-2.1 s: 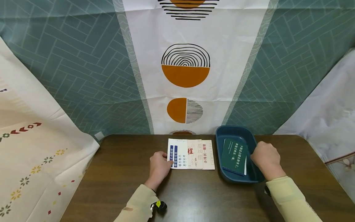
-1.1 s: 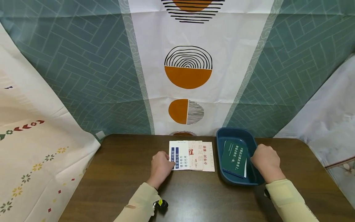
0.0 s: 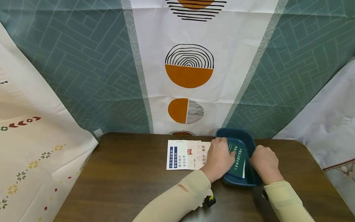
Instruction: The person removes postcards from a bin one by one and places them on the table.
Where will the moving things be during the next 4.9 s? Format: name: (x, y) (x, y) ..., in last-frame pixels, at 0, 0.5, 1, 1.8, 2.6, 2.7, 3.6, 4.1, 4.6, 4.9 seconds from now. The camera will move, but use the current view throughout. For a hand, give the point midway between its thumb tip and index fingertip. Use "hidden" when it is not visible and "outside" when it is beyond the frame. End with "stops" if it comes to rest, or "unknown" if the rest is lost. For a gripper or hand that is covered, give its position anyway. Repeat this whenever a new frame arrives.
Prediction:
green postcard with two long text lines: (238, 159) (241, 154) (242, 155) (241, 159) (241, 157) (241, 155) (222, 146) (214, 139) (184, 132) (173, 136)
left hand: (230, 146) (236, 156) (234, 158) (232, 158) (231, 158) (232, 158) (214, 144) (204, 139) (177, 137) (165, 141)

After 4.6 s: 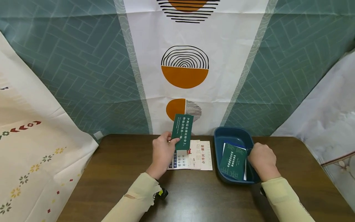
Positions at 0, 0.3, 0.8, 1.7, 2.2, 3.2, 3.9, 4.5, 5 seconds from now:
green postcard with two long text lines: (182, 132) (172, 136) (168, 148) (170, 156) (170, 156) (166, 157) stops
green patterned postcard with short text lines: (233, 161) (233, 161) (233, 161) (233, 161) (233, 161) (233, 161) (240, 156) stops
left hand: (175, 137) (164, 141) (160, 152) (162, 159) (164, 154) (224, 148) (234, 158) (233, 160) (233, 160)

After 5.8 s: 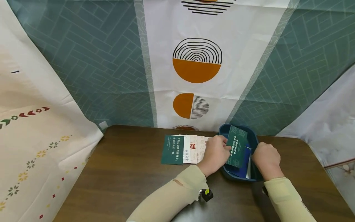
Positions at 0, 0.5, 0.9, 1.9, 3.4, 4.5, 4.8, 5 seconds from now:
green patterned postcard with short text lines: (235, 147) (201, 129) (179, 127) (164, 144) (168, 148) stops
left hand: (228, 144) (193, 128) (169, 127) (155, 143) (159, 149) (231, 148) (236, 155) (236, 160)

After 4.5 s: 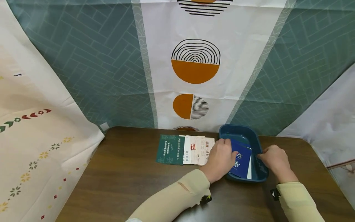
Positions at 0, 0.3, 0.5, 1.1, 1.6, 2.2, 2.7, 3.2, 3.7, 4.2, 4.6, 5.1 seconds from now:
blue postcard with large white characters: (240, 160) (245, 159) (246, 159) (246, 157) (246, 156) (247, 155) (245, 157) (240, 155) (232, 145) (209, 129) (186, 125) (164, 129)
left hand: (232, 148) (237, 155) (236, 160) (239, 164) (236, 159) (236, 156) (237, 157) (235, 153) (225, 143) (202, 131) (178, 127) (155, 132)

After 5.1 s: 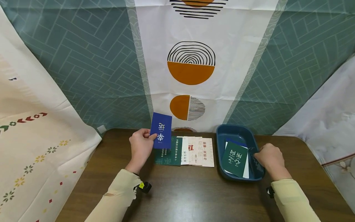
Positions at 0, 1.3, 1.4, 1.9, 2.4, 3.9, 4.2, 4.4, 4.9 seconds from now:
blue postcard with large white characters: (161, 131) (163, 147) (163, 148) stops
left hand: (152, 133) (154, 148) (154, 148) (154, 151) (154, 152) (222, 143) (230, 151) (230, 151) (237, 161)

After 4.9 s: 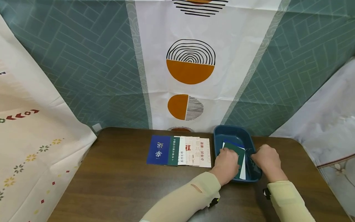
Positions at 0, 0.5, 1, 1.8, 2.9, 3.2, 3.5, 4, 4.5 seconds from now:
green postcard with large white characters: (240, 157) (241, 157) (240, 156) (220, 143) (153, 136) (152, 142) (153, 145) stops
left hand: (234, 161) (233, 162) (231, 158) (212, 141) (144, 137) (143, 142) (143, 145) stops

